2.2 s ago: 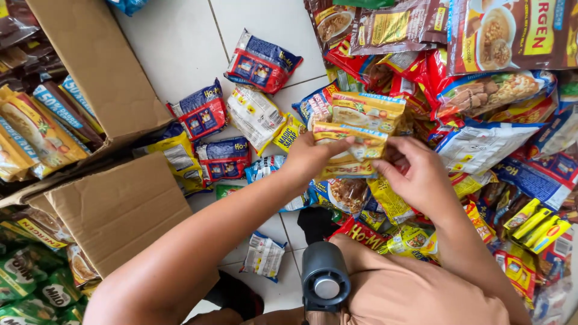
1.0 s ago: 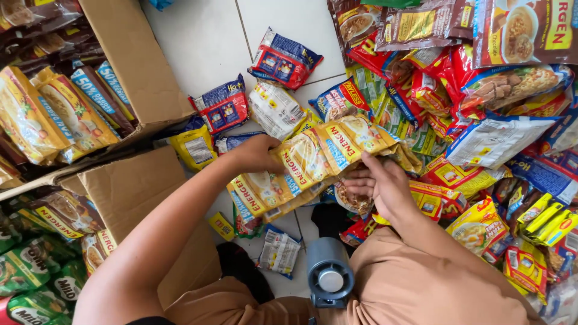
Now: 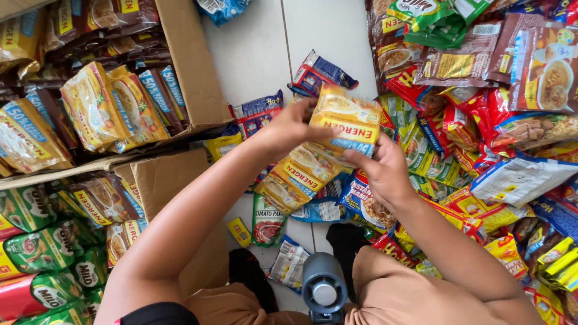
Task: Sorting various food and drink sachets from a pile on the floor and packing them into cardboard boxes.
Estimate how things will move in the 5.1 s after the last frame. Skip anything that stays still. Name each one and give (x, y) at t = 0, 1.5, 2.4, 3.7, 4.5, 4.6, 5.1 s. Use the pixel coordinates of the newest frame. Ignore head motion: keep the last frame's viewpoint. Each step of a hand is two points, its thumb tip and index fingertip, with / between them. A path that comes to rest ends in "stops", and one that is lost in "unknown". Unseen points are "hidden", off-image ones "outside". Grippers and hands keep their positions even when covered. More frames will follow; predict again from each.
yellow Energen sachet strip: (330, 140) (386, 121) (333, 151) (95, 240) (141, 250) (145, 247) (155, 248)
left hand: (335, 131)/(330, 108) (325, 147)/(326, 137) (311, 122)/(308, 123) (1, 311)/(34, 276) (79, 289)/(101, 265) (91, 282)/(113, 265) outside
right hand: (345, 155)/(351, 130) (401, 149)/(423, 118) (374, 192)/(384, 165) (74, 290)/(46, 220) (142, 279)/(130, 237) (150, 275)/(136, 238) (173, 267)/(157, 237)

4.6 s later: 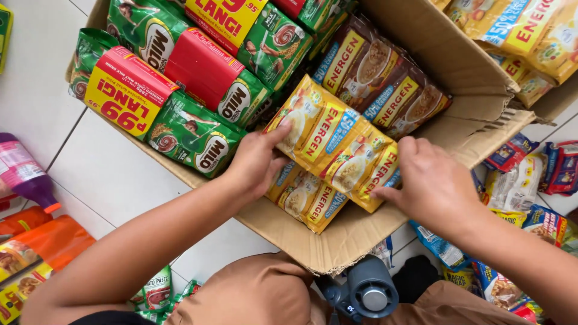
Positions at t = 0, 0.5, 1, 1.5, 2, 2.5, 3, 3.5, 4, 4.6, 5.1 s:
yellow Energen sachet strip: (336, 143) (330, 147) (340, 149) (361, 153) (386, 157) stops
brown Energen sachet strip: outside outside outside outside outside outside outside (562, 293) (548, 275) (549, 302) (477, 237)
left hand: (286, 123)/(298, 125) (299, 185)/(265, 166) (306, 159)/(332, 132) (323, 172)/(349, 125) (536, 289)/outside outside outside outside outside outside (564, 285)/outside
right hand: (376, 193)/(410, 158) (372, 196)/(399, 166) (363, 186)/(364, 152) (388, 225)/(388, 192) outside/(536, 304) outside outside outside outside outside outside

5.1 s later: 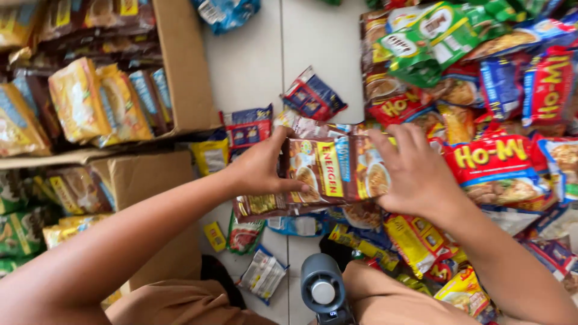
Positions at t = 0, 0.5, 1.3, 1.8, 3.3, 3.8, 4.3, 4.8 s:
brown Energen sachet strip: (336, 168) (323, 179) (315, 179) (315, 160) (337, 128) (358, 129) (367, 137) (378, 141)
left hand: (305, 190)/(294, 133) (289, 202)/(291, 142) (280, 211)/(295, 156) (275, 179)/(290, 128) (241, 173)/(249, 146) (284, 152)/(272, 128) (316, 167)/(312, 147) (329, 167)/(331, 125)
right hand: (387, 192)/(374, 132) (329, 213)/(323, 144) (337, 210)/(324, 151) (330, 200)/(319, 141) (317, 186)/(311, 142) (343, 160)/(342, 134) (330, 184)/(333, 146) (365, 193)/(367, 161)

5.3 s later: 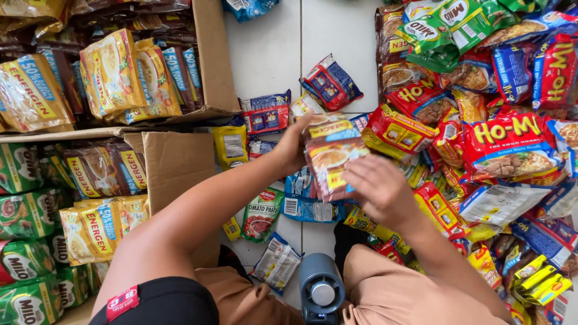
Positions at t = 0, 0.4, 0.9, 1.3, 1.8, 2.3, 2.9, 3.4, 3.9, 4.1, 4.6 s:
brown Energen sachet strip: (334, 158) (329, 166) (318, 154) (220, 171) (49, 204) (59, 194) (77, 184) (85, 184) (59, 186) stops
left hand: (302, 108)/(330, 122) (318, 140)/(313, 136) (293, 144)/(288, 127) (156, 174)/(170, 160) outside/(14, 202) (52, 220)/(32, 214) (94, 219)/(40, 178) (101, 214)/(54, 172) (28, 207)/outside (88, 208)/(38, 165) (388, 231)/(387, 189)
right hand: (357, 191)/(346, 172) (343, 215)/(353, 181) (352, 188)/(355, 156) (281, 181)/(271, 148) (75, 203)/(62, 161) (68, 200)/(57, 162) (129, 190)/(101, 173) (140, 204)/(107, 168) (119, 188)/(106, 161) (213, 183)/(206, 153) (434, 217)/(440, 193)

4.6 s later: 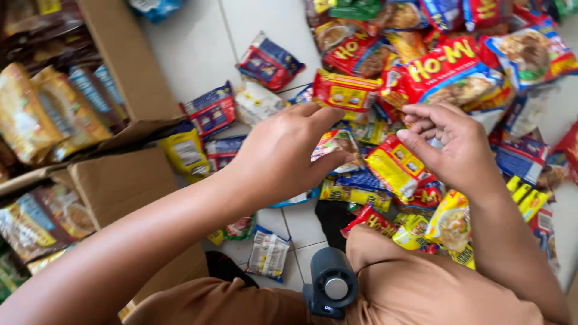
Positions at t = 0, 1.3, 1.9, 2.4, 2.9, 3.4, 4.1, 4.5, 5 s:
brown Energen sachet strip: hidden hidden outside outside (558, 159) outside outside (535, 47) (291, 104)
bunch of instant noodle packets: (366, 158) (375, 132) (380, 118) (364, 117) (364, 117) (364, 117) hidden hidden hidden
blue Ho-Mi noodle packet: (519, 158) (519, 158) (535, 151) (535, 180) outside outside hidden hidden hidden
left hand: (350, 158)/(338, 117) (355, 133)/(355, 104) (456, 174)/(461, 141) (501, 171)/(510, 158) (516, 146)/(539, 134) (528, 162)/(532, 155) (513, 120)/(557, 94) (364, 74)/(422, 19) (230, 74)/(218, 52)
right hand: (402, 138)/(402, 113) (412, 160)/(417, 138) (495, 163)/(538, 147) (444, 195)/(453, 181) (505, 171)/(543, 155) (511, 178)/(519, 168) (487, 114)/(495, 106) (377, 57)/(389, 23) (271, 122)/(278, 94)

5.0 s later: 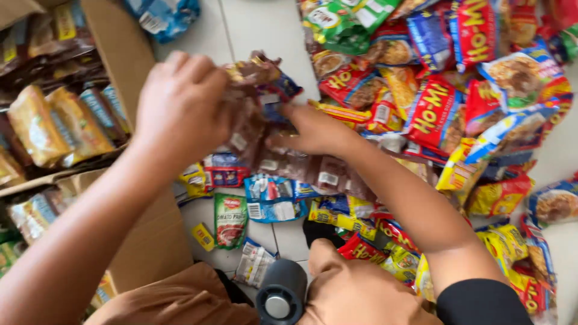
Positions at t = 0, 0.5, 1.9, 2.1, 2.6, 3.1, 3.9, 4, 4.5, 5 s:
brown Energen sachet strip: (271, 140) (256, 119) (81, 134) (75, 135) (45, 123) (48, 77) outside outside (78, 89) (37, 83)
left hand: (228, 105)/(218, 87) (247, 143)/(224, 97) (140, 158)/(137, 150) (138, 150)/(137, 142) (164, 172)/(116, 101) (96, 107)/(98, 90) (1, 96)/outside outside (134, 122)/(149, 95) (57, 94)/(70, 70)
right hand: (269, 141)/(280, 115) (317, 162)/(300, 127) (184, 144)/(170, 131) (177, 167)/(161, 131) (135, 131)/(108, 95) (179, 113)/(159, 96) (136, 146)/(135, 117) (113, 130)/(108, 78) (160, 99)/(158, 86) (153, 84)/(140, 66)

